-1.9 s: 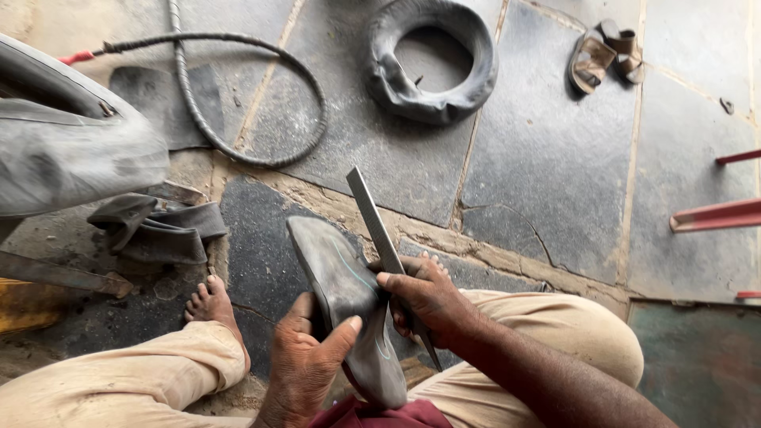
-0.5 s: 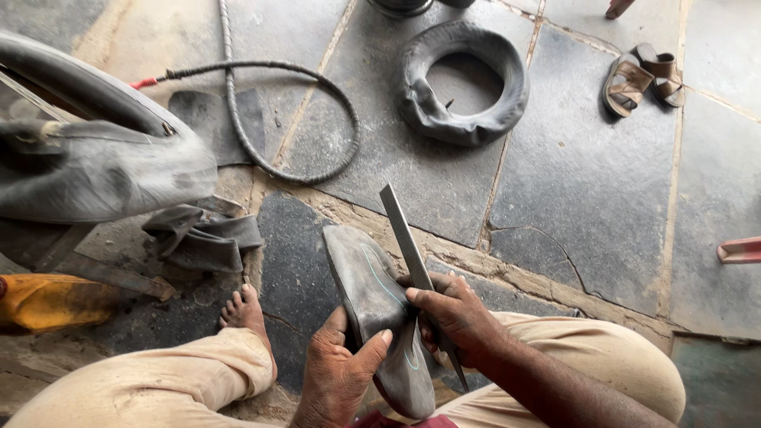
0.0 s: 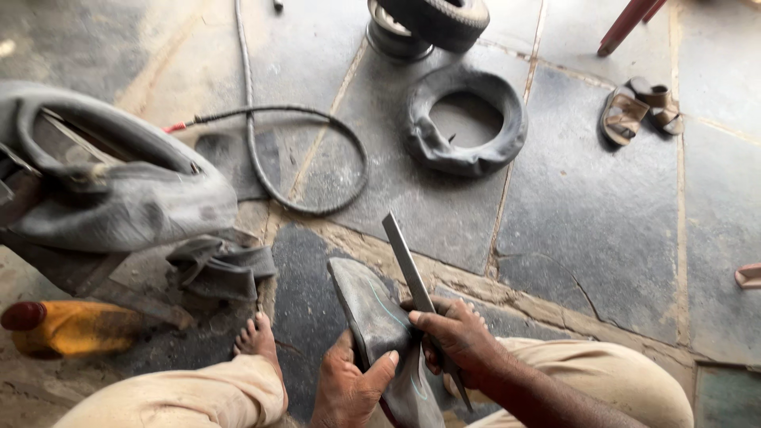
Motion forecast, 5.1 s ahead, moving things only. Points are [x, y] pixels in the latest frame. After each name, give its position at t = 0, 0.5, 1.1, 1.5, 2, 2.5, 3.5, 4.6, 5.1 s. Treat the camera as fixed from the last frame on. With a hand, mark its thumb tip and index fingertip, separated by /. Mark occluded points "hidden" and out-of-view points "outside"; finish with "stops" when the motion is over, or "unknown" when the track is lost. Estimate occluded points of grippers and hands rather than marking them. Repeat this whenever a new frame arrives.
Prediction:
small grey rubber inner tube with teal marking: [382, 336] [395, 347] [326, 371] [217, 413] outside outside outside stops
flat metal rasp file: [420, 295] [421, 292] [454, 280] [431, 287] [402, 324] outside outside outside outside
left hand: [390, 357]/[385, 326] [375, 326]/[369, 364] [255, 358]/[297, 377] outside outside outside outside outside outside
right hand: [414, 315]/[406, 315] [415, 315]/[412, 319] [451, 308]/[436, 287] [444, 336]/[444, 299] [451, 398]/[435, 339] outside outside outside outside

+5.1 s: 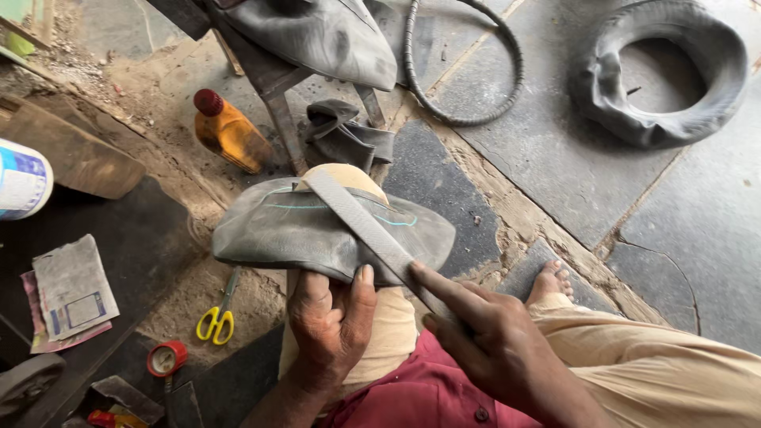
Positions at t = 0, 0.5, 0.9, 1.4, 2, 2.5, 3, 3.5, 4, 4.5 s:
small grey rubber inner tube with teal marking: [333, 233] [334, 227] [335, 226] [344, 225] [349, 221] [344, 224] [339, 231] stops
flat metal rasp file: [386, 251] [396, 258] [392, 249] [412, 263] [430, 304] [412, 299] [394, 272] [386, 259] [389, 251] [399, 261]
left hand: [364, 274]/[347, 255] [366, 274]/[349, 259] [364, 277]/[355, 266] [373, 274]/[364, 267] [376, 271]/[363, 271] [378, 276]/[366, 274] [371, 276]/[358, 272] [372, 279]/[357, 262] [372, 284]/[353, 260] [369, 278]/[351, 258]
right hand: [434, 325]/[423, 269] [447, 336]/[437, 280] [443, 327]/[431, 271] [457, 346]/[453, 292] [477, 384]/[467, 322] [474, 384]/[457, 326] [448, 350]/[438, 299] [436, 332]/[427, 278] [440, 328]/[431, 272] [461, 345]/[447, 288]

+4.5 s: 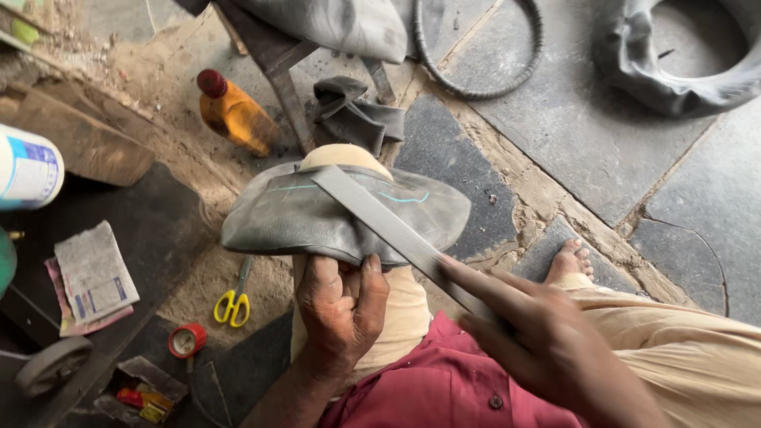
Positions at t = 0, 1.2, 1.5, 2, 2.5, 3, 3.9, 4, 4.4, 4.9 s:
small grey rubber inner tube with teal marking: [344, 215] [344, 207] [348, 197] [349, 205] [347, 210] [348, 211] [369, 178] [384, 162] [544, 154] [539, 197]
flat metal rasp file: [403, 240] [402, 235] [415, 266] [400, 258] [400, 237] [392, 227] [744, 178] outside [704, 175] [617, 165]
left hand: [374, 259]/[355, 240] [373, 255]/[359, 231] [371, 251]/[360, 230] [379, 255]/[366, 238] [382, 265]/[373, 251] [382, 262]/[369, 247] [361, 182]/[362, 185] [383, 162]/[384, 165] [532, 160]/[536, 161] [518, 203]/[539, 197]
right hand: [470, 323]/[453, 265] [458, 317]/[450, 263] [474, 350]/[458, 288] [465, 333]/[454, 290] [454, 314]/[447, 263] [445, 305]/[439, 252] [747, 254]/[707, 199] [757, 235]/[705, 191] [674, 202]/[635, 186] [592, 182]/[560, 176]

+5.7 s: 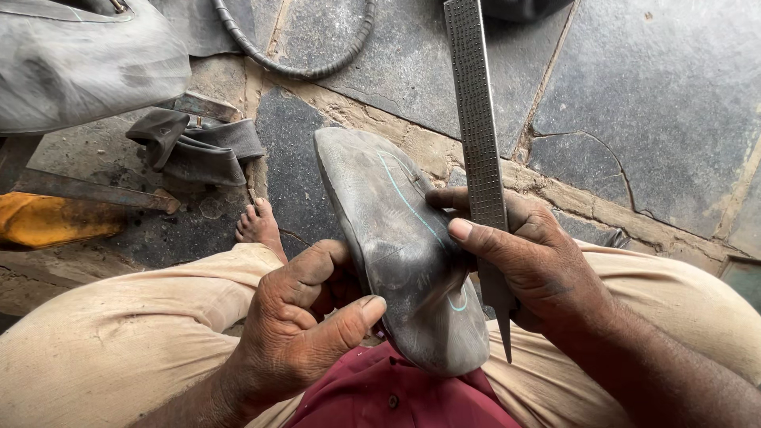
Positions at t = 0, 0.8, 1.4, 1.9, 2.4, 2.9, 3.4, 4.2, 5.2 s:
flat metal rasp file: [483, 172] [484, 171] [480, 176] [477, 178] [470, 184] [465, 186] stops
left hand: [372, 310]/[380, 270] [374, 305]/[391, 271] [384, 309]/[400, 289] [382, 302]/[382, 263] [375, 290]/[367, 265] [389, 299]/[385, 239] [386, 297]/[384, 241] [386, 298]/[389, 254] [388, 290]/[384, 241]
right hand: [458, 227]/[433, 206] [460, 227]/[437, 207] [455, 231]/[432, 209] [453, 230]/[431, 208] [448, 234]/[426, 210] stops

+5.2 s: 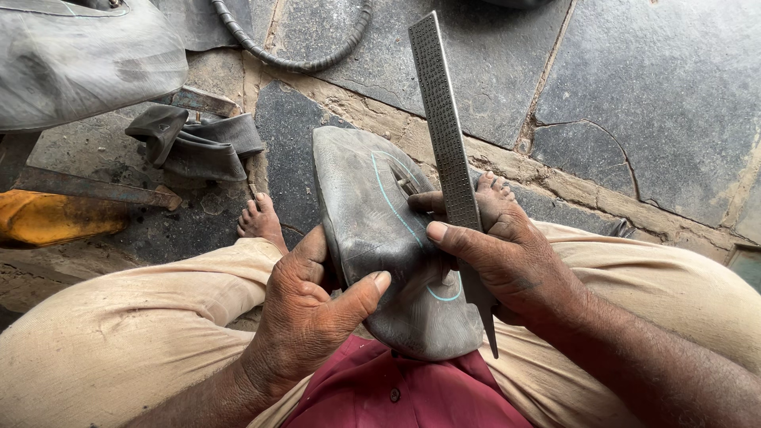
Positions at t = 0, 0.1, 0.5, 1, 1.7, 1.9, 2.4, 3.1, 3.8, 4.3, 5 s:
small grey rubber inner tube with teal marking: [390, 243] [390, 242] [390, 242] [390, 242] [383, 237] [385, 236] [381, 242] [360, 245] [345, 234] [338, 236] [329, 256]
flat metal rasp file: [457, 183] [456, 183] [457, 182] [457, 183] [436, 178] [446, 177] [449, 183] [439, 183] [444, 175] [406, 169] hidden
left hand: [380, 285]/[377, 236] [381, 285]/[377, 236] [382, 282]/[390, 271] [386, 283]/[387, 267] [348, 238]/[360, 257] [368, 261]/[372, 254] [355, 246]/[377, 258] [341, 258]/[347, 299] [321, 235]/[337, 276] [311, 230]/[342, 258] [321, 232]/[334, 279]
right hand: [440, 230]/[415, 208] [438, 231]/[416, 210] [437, 230]/[416, 209] [436, 230]/[418, 210] [422, 252]/[403, 216] [432, 244]/[411, 217] [432, 237]/[411, 217] [428, 250]/[407, 222] [432, 248]/[414, 217] [425, 249]/[409, 212] [580, 209]/[575, 204]

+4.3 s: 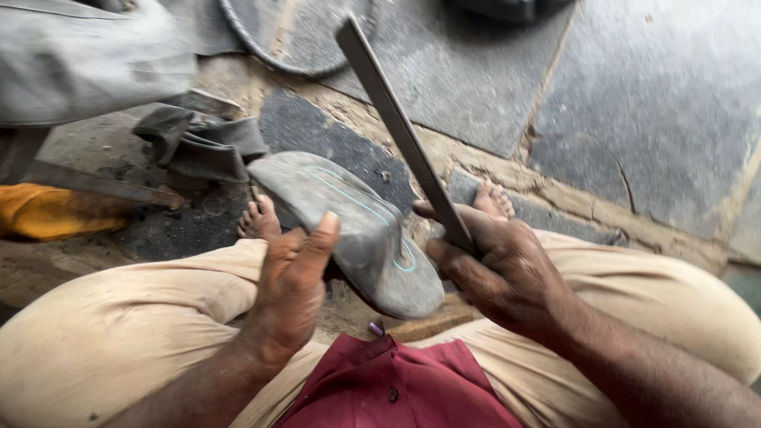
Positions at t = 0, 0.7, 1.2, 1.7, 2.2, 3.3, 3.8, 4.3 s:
small grey rubber inner tube with teal marking: [351, 231] [341, 250] [336, 245] stops
left hand: [326, 223]/[353, 252] [335, 225]/[345, 273] [327, 221]/[342, 265] [329, 220]/[337, 268] stops
right hand: [436, 246]/[421, 210] [581, 218]/[576, 214] [590, 240]/[592, 260] [599, 247]/[588, 267] [601, 243]/[597, 262] [601, 241]/[591, 265] [591, 247]/[592, 273] [582, 227]/[579, 249]

